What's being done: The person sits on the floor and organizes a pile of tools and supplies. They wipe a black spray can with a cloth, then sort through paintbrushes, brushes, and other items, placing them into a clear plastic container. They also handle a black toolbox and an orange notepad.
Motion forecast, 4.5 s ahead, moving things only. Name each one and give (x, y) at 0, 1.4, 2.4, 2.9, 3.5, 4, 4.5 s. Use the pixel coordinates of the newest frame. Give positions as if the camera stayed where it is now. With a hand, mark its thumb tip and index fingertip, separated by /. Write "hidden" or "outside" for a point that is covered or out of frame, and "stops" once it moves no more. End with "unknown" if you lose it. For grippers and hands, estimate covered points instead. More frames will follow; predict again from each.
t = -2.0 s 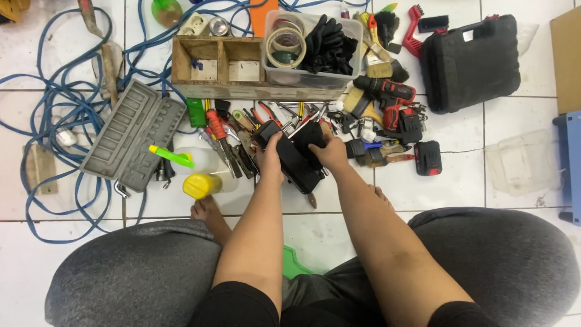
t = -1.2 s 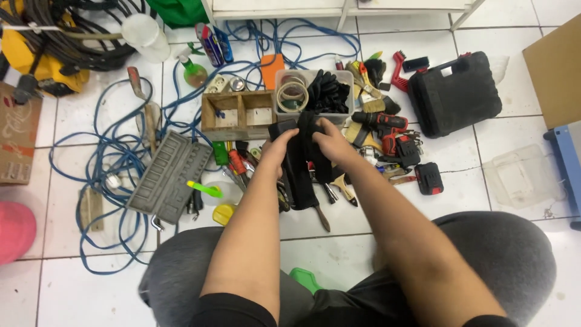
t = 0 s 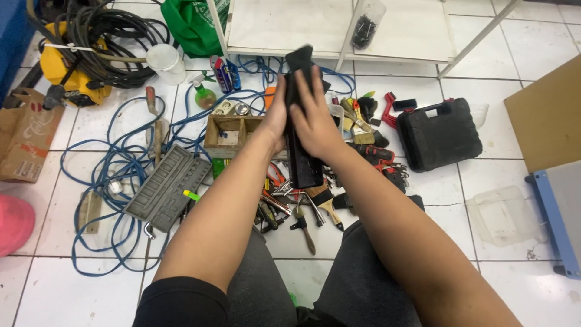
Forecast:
black labelled canister: (302, 132) (308, 149) (298, 146) (293, 142) (296, 138) (292, 124) (267, 107)
black cloth: (302, 77) (311, 105) (299, 100) (299, 99) (303, 97) (306, 122) (294, 120)
left hand: (281, 73)/(309, 87) (291, 93)/(293, 92) (273, 90)/(269, 89) (276, 84)/(276, 85) (290, 78)/(284, 83) (268, 77)/(265, 82) (230, 68)/(238, 73)
right hand: (294, 106)/(295, 69) (298, 132)/(306, 100) (292, 133)/(289, 105) (287, 131)/(287, 100) (290, 113)/(292, 84) (302, 112)/(303, 100) (288, 140)/(291, 117)

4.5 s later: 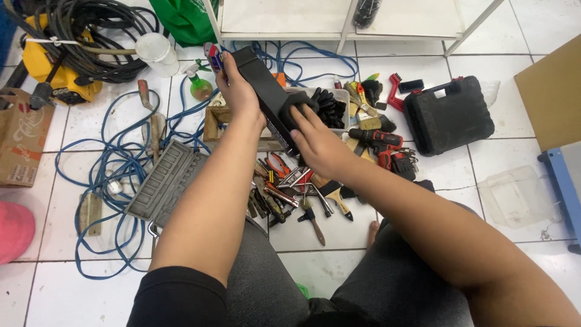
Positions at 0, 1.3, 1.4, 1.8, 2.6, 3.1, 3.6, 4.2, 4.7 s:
black labelled canister: (267, 96) (287, 84) (286, 82) (295, 116) (316, 107) (276, 92) (262, 92) (268, 81) (270, 82)
black cloth: (297, 109) (314, 132) (310, 124) (307, 81) (325, 107) (296, 138) (299, 117) (303, 113) (295, 109)
left hand: (224, 55)/(233, 61) (250, 44)/(238, 31) (267, 46)/(236, 26) (289, 56)/(297, 47) (294, 55)/(323, 80) (257, 48)/(259, 41) (237, 51)/(257, 62) (238, 51)/(233, 40) (239, 49)/(263, 53)
right hand: (292, 131)/(293, 106) (295, 116)/(299, 105) (291, 116)/(306, 114) (285, 107)/(289, 77) (324, 71)/(320, 62) (275, 156)/(288, 122) (309, 143)/(292, 125) (282, 141)/(290, 96) (302, 130)/(296, 110)

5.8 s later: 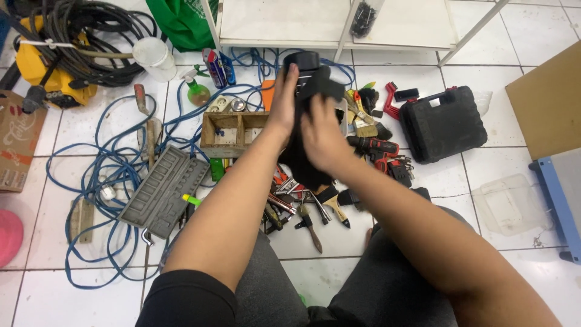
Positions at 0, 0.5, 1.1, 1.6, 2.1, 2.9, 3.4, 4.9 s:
black labelled canister: (303, 104) (320, 133) (308, 145) (299, 149) (301, 141) (310, 114) (274, 88) (281, 89)
black cloth: (313, 109) (328, 105) (331, 109) (321, 109) (324, 108) (314, 108) (288, 135) (295, 132)
left hand: (302, 56)/(292, 58) (326, 66)/(321, 63) (322, 82)/(324, 75) (315, 83)/(319, 89) (314, 79)/(320, 88) (312, 58)/(293, 56) (262, 56)/(264, 50) (247, 45)/(270, 49)
right hand: (301, 115)/(312, 92) (329, 75)/(349, 58) (328, 75)/(327, 70) (326, 81)/(322, 72) (355, 88)/(340, 83) (305, 101)/(316, 79) (282, 140)/(284, 122) (289, 135)/(306, 92)

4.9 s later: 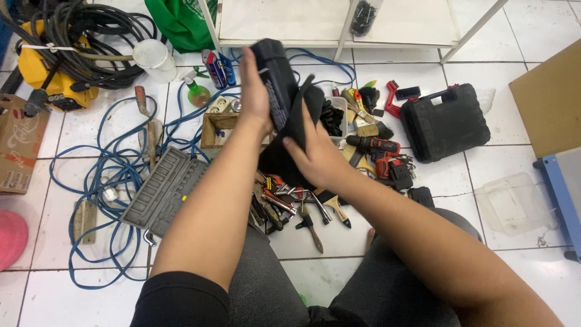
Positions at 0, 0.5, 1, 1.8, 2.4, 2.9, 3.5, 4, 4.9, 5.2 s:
black labelled canister: (279, 93) (252, 96) (266, 91) (305, 88) (320, 105) (334, 88) (303, 135) (330, 93) (337, 89) (322, 99)
black cloth: (292, 136) (288, 126) (304, 151) (313, 146) (324, 150) (313, 107) (297, 89) (332, 112) (300, 121) (300, 91)
left hand: (243, 50)/(267, 54) (201, 59)/(247, 62) (214, 51)/(264, 59) (275, 68)/(319, 94) (296, 86)/(299, 102) (320, 77)/(313, 95) (305, 75)/(269, 46) (332, 113)/(324, 76) (308, 123)/(304, 125) (296, 87)/(310, 91)
right hand: (287, 139)/(303, 96) (289, 149)/(280, 112) (294, 124)/(283, 123) (312, 88)/(317, 85) (307, 95)/(318, 92) (323, 81)/(342, 72) (313, 92)/(295, 104) (350, 66)/(318, 79) (319, 85)/(345, 64) (309, 91)/(314, 83)

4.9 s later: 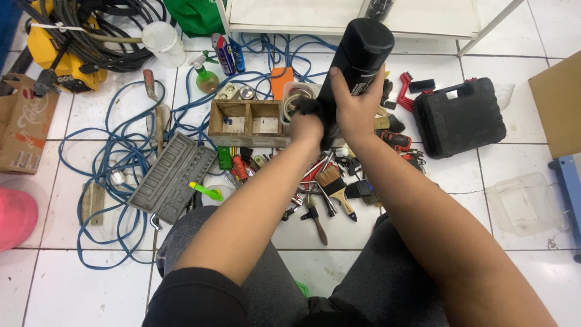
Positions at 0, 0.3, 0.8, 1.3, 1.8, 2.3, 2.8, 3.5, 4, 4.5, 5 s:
black labelled canister: (352, 77) (335, 88) (314, 127) (315, 106) (344, 81) (331, 91) (265, 154) (245, 197) (233, 211) (229, 212) (222, 208)
black cloth: (310, 111) (313, 79) (297, 77) (313, 87) (322, 100) (291, 147) (290, 209) (254, 228) (241, 234) (252, 247) (289, 208)
yellow-capped bottle: hidden hidden hidden hidden hidden (225, 216) (225, 216) (228, 220) (210, 225) (201, 224) (201, 224)
left hand: (319, 114)/(314, 115) (309, 74)/(323, 79) (311, 60)/(309, 76) (319, 80)/(321, 63) (315, 79)/(330, 83) (297, 127)/(294, 128) (269, 190)/(266, 195) (238, 221)/(212, 232) (219, 223)/(197, 233) (240, 221)/(223, 234) (294, 196)/(283, 201)
right hand: (333, 73)/(362, 51) (322, 78)/(328, 71) (305, 99)/(305, 98) (298, 128)/(318, 100) (340, 64)/(343, 63) (340, 69)/(344, 60) (260, 153)/(270, 134) (237, 212)/(241, 185) (228, 223)/(228, 195) (225, 232)/(227, 191) (274, 197)/(295, 199)

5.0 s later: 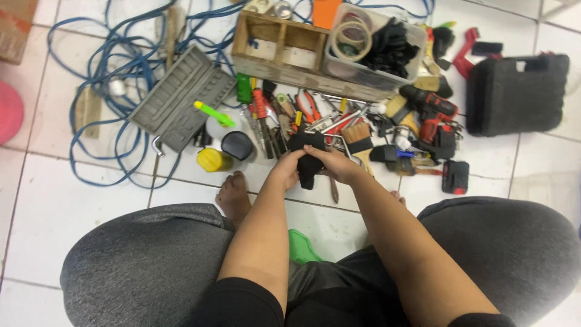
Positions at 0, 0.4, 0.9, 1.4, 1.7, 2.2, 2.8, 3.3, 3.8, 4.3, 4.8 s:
black cloth: (308, 154) (338, 149) (346, 156) (346, 130) (341, 125) (341, 125) (344, 145) (334, 148) (333, 146) (335, 155) (304, 179)
green plastic stool: (302, 249) (302, 249) (302, 249) (296, 236) (305, 254) stops
left hand: (318, 142)/(300, 146) (351, 155)/(335, 148) (330, 214)/(326, 211) (331, 243)/(321, 244) (327, 221)/(320, 223) (310, 221)/(307, 221) (338, 139)/(326, 134) (334, 144)/(319, 126) (328, 144)/(322, 138) (327, 128)/(322, 135) (301, 176)/(295, 166)
right hand: (296, 140)/(314, 146) (342, 145)/(345, 146) (363, 143)/(361, 143) (354, 110)/(359, 113) (344, 118)/(346, 111) (352, 118)/(356, 112) (350, 131)/(358, 120) (341, 148)/(354, 128) (342, 148)/(344, 142) (348, 133)/(349, 132) (311, 180)/(314, 166)

